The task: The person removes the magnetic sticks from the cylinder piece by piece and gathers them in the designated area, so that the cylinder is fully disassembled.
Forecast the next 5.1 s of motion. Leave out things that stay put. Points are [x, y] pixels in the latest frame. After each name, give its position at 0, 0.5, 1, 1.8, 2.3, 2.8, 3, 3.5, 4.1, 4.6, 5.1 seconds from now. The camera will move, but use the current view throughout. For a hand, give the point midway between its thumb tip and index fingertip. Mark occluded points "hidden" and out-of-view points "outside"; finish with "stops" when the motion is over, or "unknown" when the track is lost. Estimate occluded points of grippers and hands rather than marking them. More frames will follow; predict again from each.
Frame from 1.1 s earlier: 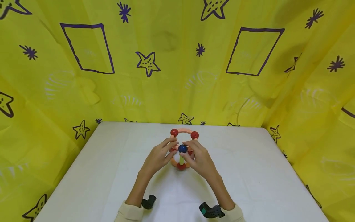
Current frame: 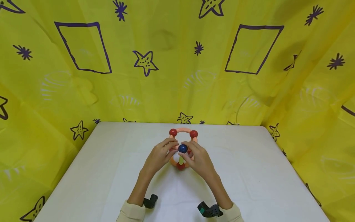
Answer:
left hand: [180, 149] [180, 149] [180, 150] [178, 151] [177, 151] [177, 152] [178, 152] [180, 159] [181, 167] stops

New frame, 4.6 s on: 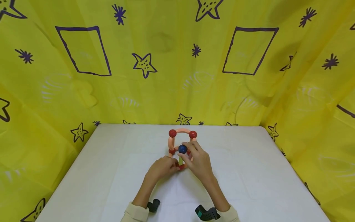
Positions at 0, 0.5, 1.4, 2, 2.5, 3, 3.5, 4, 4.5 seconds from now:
curved peach magnetic stick: [170, 144] [170, 144] [172, 147] [172, 148] [172, 147] [173, 150] [178, 155] [179, 157] [180, 157]
red magnetic ball: [172, 133] [172, 133] [172, 135] [172, 135] [173, 135] [173, 139] [175, 145] [175, 147] [175, 149]
left hand: [180, 170] [181, 170] [177, 154] [176, 135] [177, 134] [177, 137] [182, 145] [182, 148] [181, 150]
right hand: [183, 151] [183, 151] [190, 146] [194, 156] [187, 159] [188, 160] [191, 159] [194, 159] [194, 160]

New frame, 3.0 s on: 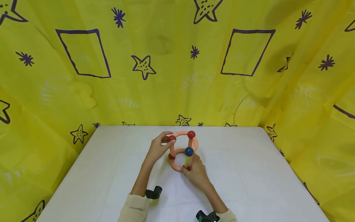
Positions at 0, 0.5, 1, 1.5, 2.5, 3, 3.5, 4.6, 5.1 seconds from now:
curved peach magnetic stick: [172, 151] [177, 156] [179, 157] [179, 158] [181, 158] [181, 159] [181, 160] [182, 165] [183, 166]
red magnetic ball: [172, 139] [174, 146] [175, 148] [174, 150] stops
left hand: [177, 138] [181, 145] [181, 149] stops
right hand: [188, 160] [190, 160] [193, 159] [194, 160] [201, 170] [185, 162] [181, 157] stops

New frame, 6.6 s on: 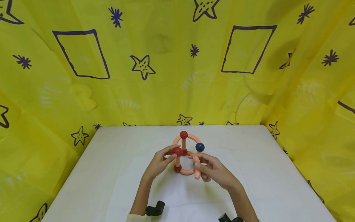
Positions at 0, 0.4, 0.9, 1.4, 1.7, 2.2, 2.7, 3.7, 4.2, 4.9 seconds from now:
curved peach magnetic stick: [197, 167] [214, 164] [224, 162] [228, 160] stops
right hand: [195, 162] [214, 161] [225, 160] [231, 158] [230, 155] [230, 158] [230, 157] [220, 154] [200, 164] [197, 164]

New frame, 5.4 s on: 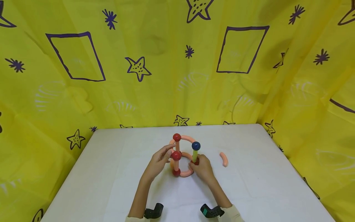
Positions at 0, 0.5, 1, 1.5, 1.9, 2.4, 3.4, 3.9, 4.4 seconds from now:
red magnetic ball: [176, 156] [179, 159] [181, 159] [182, 158] stops
left hand: [176, 149] [177, 153] [179, 157] [178, 157] [179, 158] [180, 159] stops
right hand: [194, 163] [193, 160] [191, 159] [190, 157] [189, 156] [191, 154] [184, 158] stops

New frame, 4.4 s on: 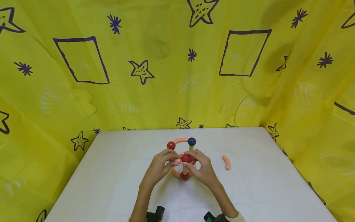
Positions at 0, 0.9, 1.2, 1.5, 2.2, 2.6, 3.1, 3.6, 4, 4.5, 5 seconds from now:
left hand: [181, 163] [183, 162] [179, 162] [180, 159] [180, 161] [181, 163] [187, 171] stops

